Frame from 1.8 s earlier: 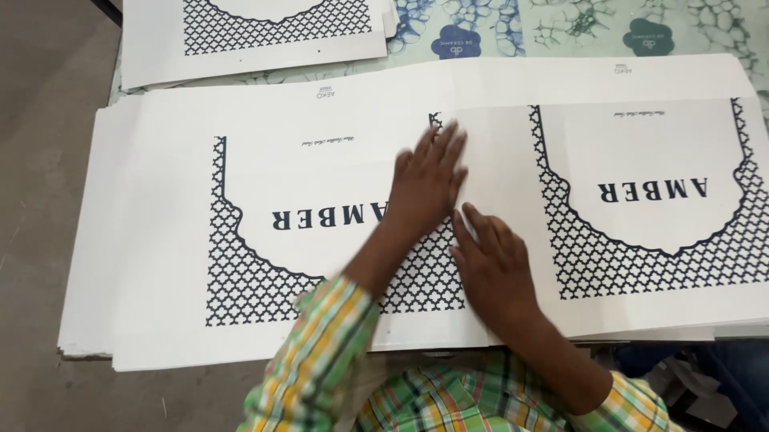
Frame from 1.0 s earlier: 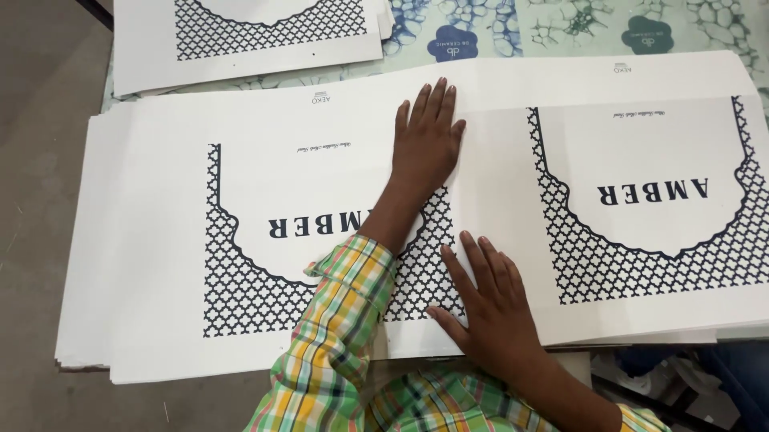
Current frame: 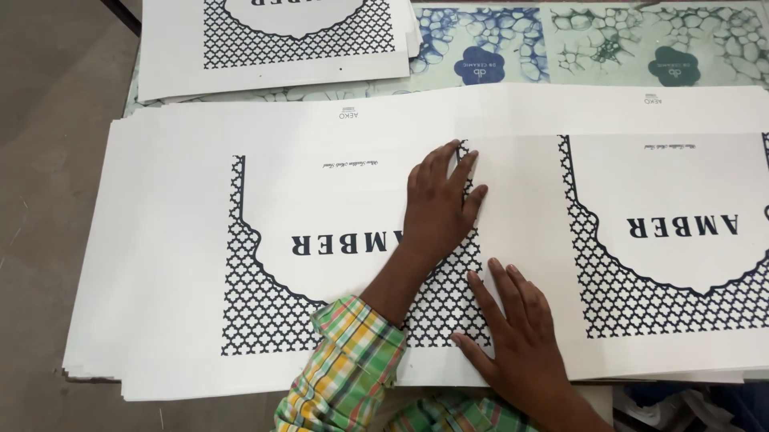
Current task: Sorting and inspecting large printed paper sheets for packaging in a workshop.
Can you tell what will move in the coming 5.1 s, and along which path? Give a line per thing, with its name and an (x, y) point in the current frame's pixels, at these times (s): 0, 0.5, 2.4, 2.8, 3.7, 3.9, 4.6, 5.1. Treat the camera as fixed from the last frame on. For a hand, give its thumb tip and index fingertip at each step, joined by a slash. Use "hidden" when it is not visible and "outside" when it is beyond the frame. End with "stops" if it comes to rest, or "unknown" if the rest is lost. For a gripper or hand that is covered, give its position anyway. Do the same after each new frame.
white AMBER printed paper sheet: hidden hidden (681, 119) (715, 211) (656, 230) (651, 227) (643, 227) (637, 229)
left hand: (482, 192)/(472, 154) (476, 189)/(472, 157) (474, 175)/(470, 139) (464, 174)/(467, 140) (478, 171)/(473, 133) stops
right hand: (457, 337)/(473, 275) (459, 330)/(470, 277) (757, 209)/(743, 201) (699, 336)/(701, 303) (610, 374)/(600, 340) (610, 372)/(592, 345) (575, 403)/(577, 396) (500, 401)/(501, 356)

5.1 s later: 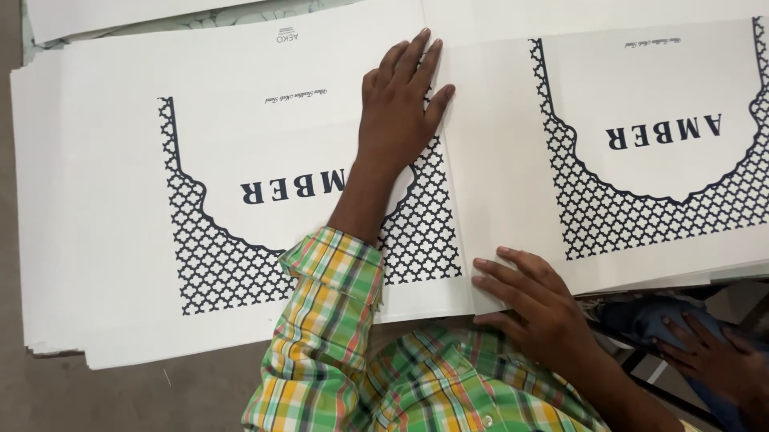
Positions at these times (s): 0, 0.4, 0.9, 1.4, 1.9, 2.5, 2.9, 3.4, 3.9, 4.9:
white AMBER printed paper sheet: (132, 10) (132, 10) (132, 10) (132, 10) (132, 10) (132, 10) (132, 10) (132, 10) (132, 10) outside
left hand: (448, 91)/(436, 44) (449, 89)/(437, 43) (448, 90)/(438, 42) (443, 89)/(441, 43) (443, 87)/(443, 37) (460, 139)/(439, 77) (464, 325)/(432, 258) (468, 332)/(427, 264) (449, 306)/(429, 258) (218, 13)/(219, 0)
right hand: (477, 320)/(477, 277) (477, 323)/(472, 286) (475, 321)/(470, 285) (475, 321)/(470, 284) (475, 320)/(470, 284) (475, 321)/(479, 265) (481, 310)/(487, 245) (457, 292)/(467, 229) (466, 321)/(462, 256) (462, 325)/(463, 262)

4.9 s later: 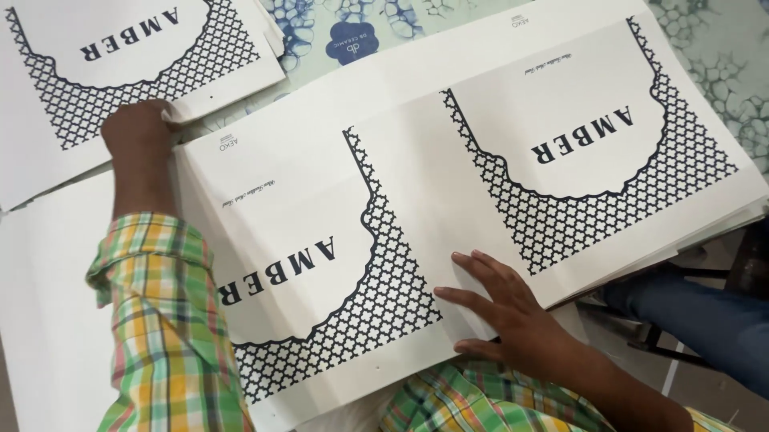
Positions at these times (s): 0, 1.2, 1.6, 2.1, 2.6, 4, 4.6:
white AMBER printed paper sheet: (120, 48) (394, 232) (282, 251) (226, 263) (229, 269) (246, 261) (246, 261)
left hand: (163, 124)/(162, 112) outside/(321, 415) (303, 344)/(259, 343) (230, 338)/(220, 352) (280, 302)/(271, 269) (341, 197)/(348, 182) (340, 199)/(346, 183)
right hand: (456, 351)/(438, 291) (459, 277)/(458, 247) (407, 289)/(390, 240) (391, 310)/(380, 247) (390, 313)/(378, 250) (368, 229)/(370, 195) (364, 227)/(364, 193)

